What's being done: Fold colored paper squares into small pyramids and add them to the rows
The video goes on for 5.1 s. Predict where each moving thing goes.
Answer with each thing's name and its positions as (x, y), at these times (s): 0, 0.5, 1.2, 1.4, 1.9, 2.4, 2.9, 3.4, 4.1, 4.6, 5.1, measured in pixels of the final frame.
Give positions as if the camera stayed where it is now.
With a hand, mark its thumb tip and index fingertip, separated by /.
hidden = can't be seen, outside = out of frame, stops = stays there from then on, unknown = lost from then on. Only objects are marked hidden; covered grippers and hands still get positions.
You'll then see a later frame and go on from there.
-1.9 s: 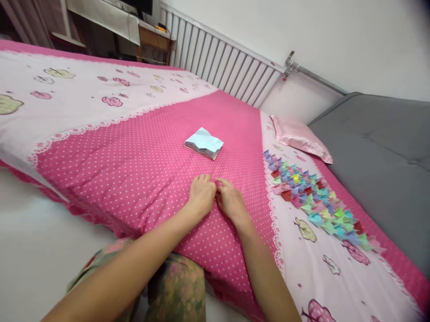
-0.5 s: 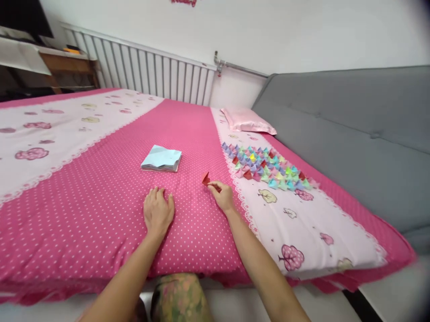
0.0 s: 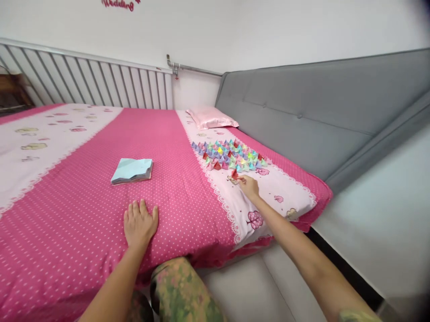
red folded paper pyramid: (234, 174) (271, 171) (235, 171) (231, 171) stops
light blue paper square: (132, 168) (132, 168) (132, 168) (132, 168) (132, 168) (132, 168) (132, 168) (133, 173) (133, 173) (138, 167) (174, 190)
right hand: (239, 180)/(236, 179) (277, 175)/(274, 174) (240, 172)/(237, 172) (237, 172)/(234, 172) (237, 175)/(239, 168) (165, 185)/(165, 178) (140, 181)/(138, 172) (140, 181)/(140, 178) (139, 178)/(142, 178) (147, 164)/(146, 164) (188, 199)/(186, 197)

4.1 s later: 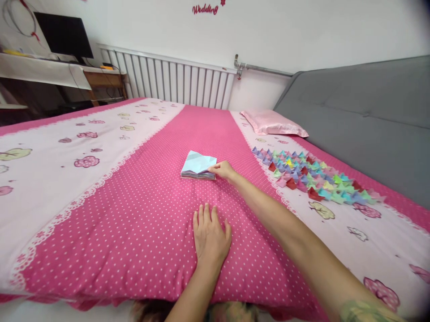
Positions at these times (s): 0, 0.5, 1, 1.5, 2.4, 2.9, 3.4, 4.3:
light blue paper square: (200, 163) (208, 158) (247, 195) (244, 191) (236, 196) (251, 178) (256, 189) (251, 188)
left hand: (224, 221)/(215, 206) (224, 221)/(216, 207) (223, 216)/(215, 204) (246, 198)/(248, 185) (240, 177)/(233, 171) (239, 166)/(234, 173) (252, 174)/(243, 167) (252, 192)/(248, 180)
right hand: (208, 170)/(209, 170) (223, 157)/(219, 156) (270, 214)/(264, 209) (239, 182)/(238, 177) (252, 184)/(257, 173) (271, 184)/(272, 175) (272, 194)/(268, 184) (250, 187)/(249, 178)

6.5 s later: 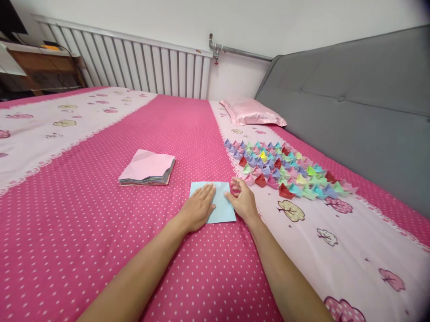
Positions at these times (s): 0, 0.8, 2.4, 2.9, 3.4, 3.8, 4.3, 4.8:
light blue paper square: (214, 201) (210, 199) (208, 203) (210, 203) (209, 199) (217, 185) (220, 186) (215, 187)
left hand: (215, 204)/(216, 188) (209, 208)/(208, 191) unknown
right hand: (226, 191)/(233, 176) (202, 208)/(204, 188) (214, 197)/(220, 185) (232, 188)/(231, 180) (222, 199)/(231, 182) (235, 184)/(236, 170) (227, 192)/(228, 177) (224, 193)/(224, 183)

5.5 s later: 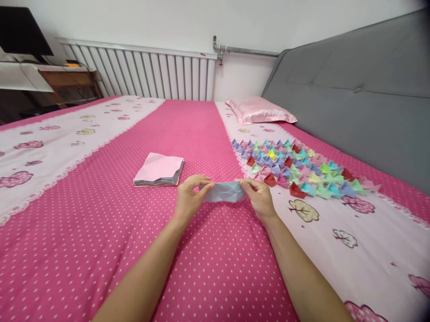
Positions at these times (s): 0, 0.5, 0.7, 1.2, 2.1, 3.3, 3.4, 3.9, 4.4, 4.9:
light blue paper square: (225, 191) (228, 194) (228, 190) (232, 183) (218, 197) (229, 204) (230, 198) (230, 203) stops
left hand: (212, 184)/(213, 183) (218, 186)/(214, 181) (219, 191)/(221, 188) (214, 183)/(212, 180) (211, 186)/(218, 186) (230, 205)/(228, 212) (227, 196)/(227, 204) (228, 197)/(228, 206) (233, 203)/(232, 206) (236, 210)/(232, 214)
right hand: (242, 182)/(236, 181) (245, 178)/(239, 182) (248, 177)/(242, 179) (241, 184)/(242, 179) (228, 197)/(224, 194) (231, 190)/(233, 188) (235, 186)/(237, 185) (231, 189)/(229, 191) (237, 184)/(233, 190) (236, 185)/(232, 191)

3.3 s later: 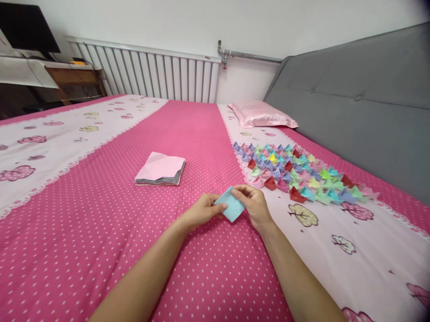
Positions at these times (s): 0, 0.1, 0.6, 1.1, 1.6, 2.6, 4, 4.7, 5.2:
light blue paper square: (230, 205) (231, 199) (230, 204) (233, 203) (231, 203) (225, 189) (216, 183) (216, 183) (215, 180)
left hand: (231, 206)/(229, 213) (228, 197)/(228, 206) (229, 199)/(228, 208) (234, 205)/(233, 207) (237, 212)/(233, 215) (227, 199)/(227, 201) (217, 186)/(223, 184) (225, 196)/(226, 193) (218, 187)/(221, 191)
right hand: (233, 191)/(234, 190) (236, 188)/(238, 187) (232, 191)/(230, 192) (239, 186)/(234, 191) (237, 187)/(233, 192) (230, 195)/(232, 183) (227, 196)/(226, 195) (228, 194)/(230, 195) (233, 191)/(232, 185)

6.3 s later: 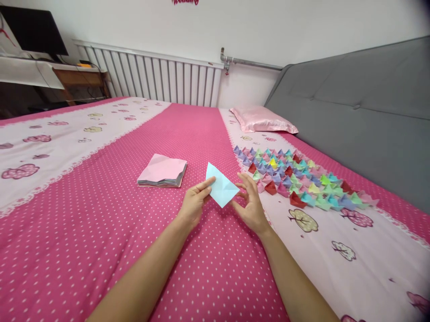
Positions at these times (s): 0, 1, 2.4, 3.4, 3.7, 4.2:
light blue paper square: (221, 186) (227, 186) (222, 181) (232, 201) (233, 201) (236, 205)
left hand: (214, 187)/(215, 178) (226, 194)/(218, 176) (218, 187)/(218, 191) (224, 196)/(223, 203) (228, 196)/(225, 202) (232, 197)/(230, 191)
right hand: (232, 199)/(238, 175) (233, 195)/(241, 186) (233, 194)/(232, 191) (240, 192)/(235, 190) (230, 198)/(231, 190) (232, 197)/(232, 195)

